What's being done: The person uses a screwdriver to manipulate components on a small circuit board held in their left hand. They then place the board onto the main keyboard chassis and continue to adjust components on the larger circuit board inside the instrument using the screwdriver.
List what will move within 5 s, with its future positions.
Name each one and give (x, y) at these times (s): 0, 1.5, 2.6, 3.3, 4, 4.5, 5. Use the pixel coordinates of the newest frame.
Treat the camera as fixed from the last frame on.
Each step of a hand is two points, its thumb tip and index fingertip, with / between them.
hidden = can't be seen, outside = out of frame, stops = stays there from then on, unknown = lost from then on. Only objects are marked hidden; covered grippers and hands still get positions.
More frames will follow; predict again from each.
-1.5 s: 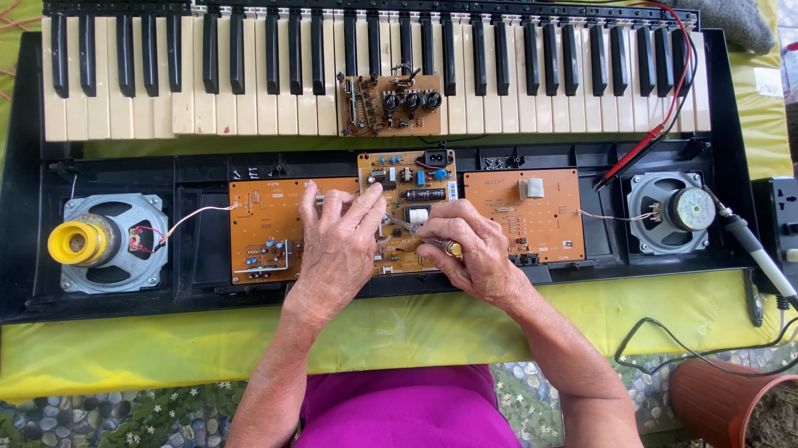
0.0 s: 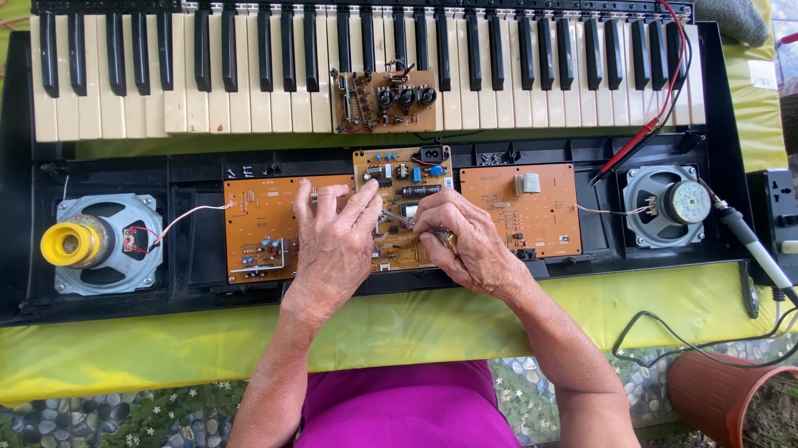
clear-handled tester screwdriver: (416, 227) (431, 217) (436, 217) (434, 221) (436, 218) (485, 213) (496, 205)
right hand: (421, 231)/(417, 228) (440, 219)/(432, 219) (448, 215)/(441, 218) (426, 222)/(446, 231) (440, 212)/(458, 227) (482, 220)/(495, 202) (476, 205)/(487, 195)

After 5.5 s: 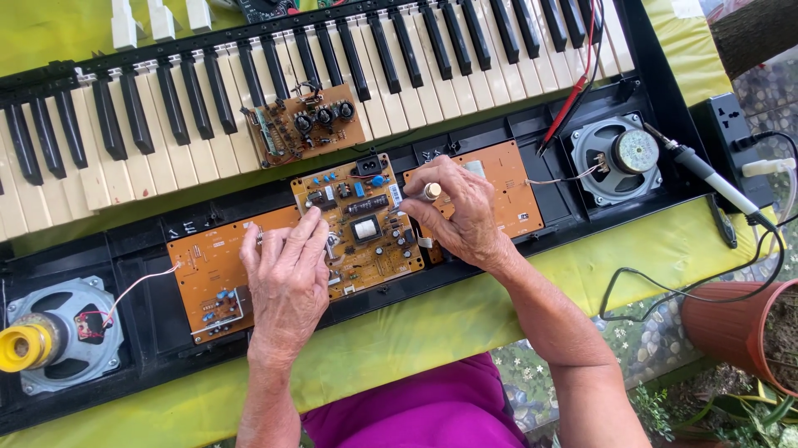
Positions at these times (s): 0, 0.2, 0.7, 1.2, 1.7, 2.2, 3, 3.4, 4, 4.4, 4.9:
clear-handled tester screwdriver: (420, 199) (417, 191) (412, 215) (411, 236) (419, 240) (414, 257) (383, 251) (380, 262) (370, 288) (372, 293) (388, 282)
right hand: (400, 200)/(408, 190) (400, 189)/(411, 181) (390, 216)/(398, 205) (395, 244)/(401, 233) (405, 251)/(413, 241) (411, 277)/(414, 256) (375, 255)/(379, 244) (376, 269)/(377, 261) (375, 305)/(375, 306) (364, 315)/(387, 314) (381, 297)/(399, 296)

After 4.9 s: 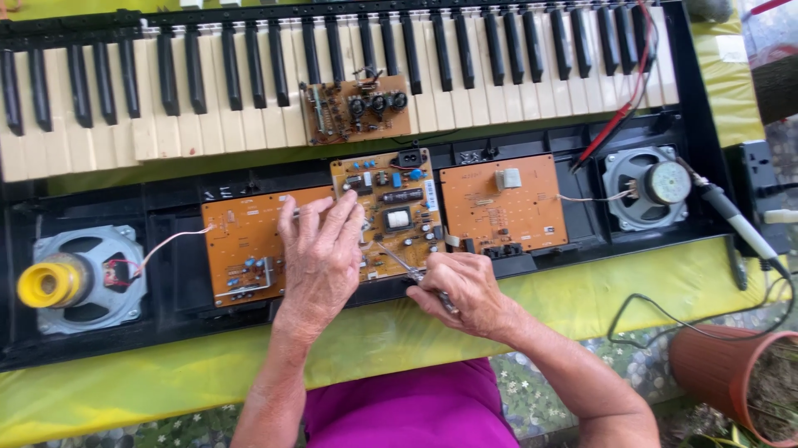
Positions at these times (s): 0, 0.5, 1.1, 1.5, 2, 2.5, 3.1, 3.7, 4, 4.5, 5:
clear-handled tester screwdriver: (419, 276) (422, 274) (427, 257) (421, 252) (426, 237) (429, 245) (440, 188) (414, 200) stops
left hand: (351, 235)/(359, 209) (356, 235)/(367, 206) (350, 238)/(359, 204) (343, 239)/(345, 209) (356, 240)/(358, 209) (354, 235)/(359, 210) (355, 232)/(358, 199) (353, 223)/(356, 205) (322, 235)/(327, 255) (360, 231)/(351, 198) (356, 234)/(361, 189)
right hand: (411, 290)/(428, 291) (412, 307)/(419, 283) (415, 263)/(417, 251) (417, 259)/(423, 246) (418, 242)/(425, 230) (422, 251)/(426, 244) (451, 181)/(443, 179) (412, 204)/(413, 194) (409, 212)/(413, 204) (415, 198)/(418, 192) (410, 203)/(415, 198)

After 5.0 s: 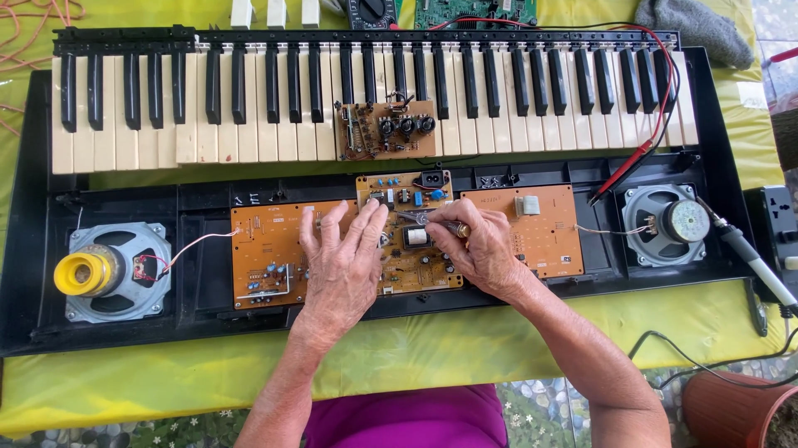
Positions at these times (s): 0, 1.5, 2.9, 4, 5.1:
clear-handled tester screwdriver: (431, 221) (426, 220) (429, 163) (438, 146) (482, 156)
left hand: (374, 248)/(383, 206) (380, 254)/(376, 206) (387, 253)/(386, 219) (354, 207)/(351, 173) (368, 199)/(377, 181)
right hand: (429, 222)/(434, 218) (423, 220)/(427, 214) (430, 158)/(431, 157) (443, 122)/(440, 138) (511, 134)/(494, 143)

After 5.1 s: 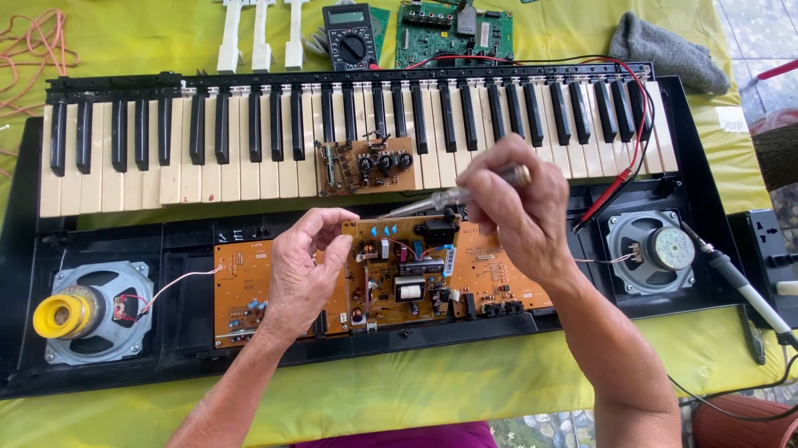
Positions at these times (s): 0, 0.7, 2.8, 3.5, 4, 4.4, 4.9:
clear-handled tester screwdriver: (451, 197) (412, 291) hidden (443, 243) (456, 236) (428, 240) (444, 253)
yellow-brown power supply circuit board: (401, 271) (419, 267) hidden (463, 291) (447, 284) (406, 290) (403, 296)
left hand: (348, 236)/(357, 218) (342, 236)/(348, 233) unknown
right hand: (477, 176)/(464, 183) (416, 322)/(406, 317) (488, 276)/(434, 246) (443, 261)/(435, 235) (472, 243)/(459, 229) (461, 239)/(443, 231) (484, 257)/(468, 246)

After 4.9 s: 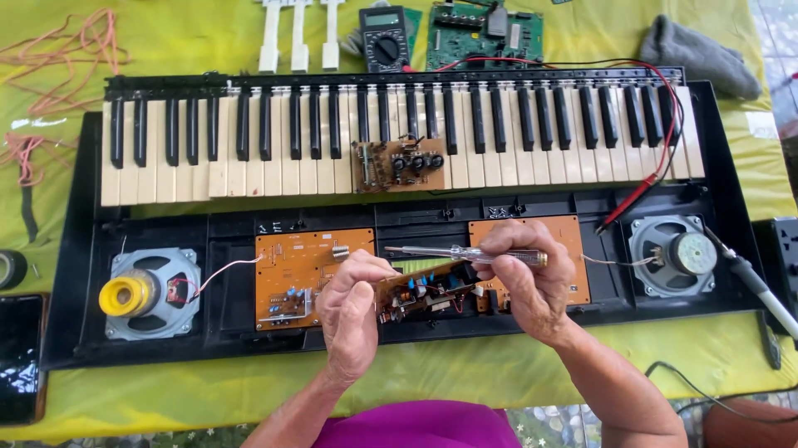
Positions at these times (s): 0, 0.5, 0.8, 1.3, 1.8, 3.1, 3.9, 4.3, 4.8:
clear-handled tester screwdriver: (468, 254) (457, 323) (434, 328) (412, 328) (413, 298) (408, 251) (404, 245) hidden hidden
yellow-brown power supply circuit board: (426, 291) (436, 289) (440, 285) (439, 280) (435, 272) (422, 248) (404, 252) (403, 303) (425, 295)
left hand: (365, 286)/(388, 281) (375, 274)/(391, 281) (372, 268)/(387, 273) (371, 257)/(386, 269) (373, 252)/(383, 267) (371, 234)/(387, 237) (368, 236)/(380, 228) (368, 235)/(382, 230) (369, 240)/(385, 242)
right hand: (505, 259)/(490, 248) (474, 358)/(469, 331) (444, 372)/(448, 347) (413, 369)/(421, 363) (413, 342)/(425, 319) (417, 275)/(428, 280) (422, 257)/(460, 276) (407, 239)/(388, 238) (363, 210)/(374, 226)

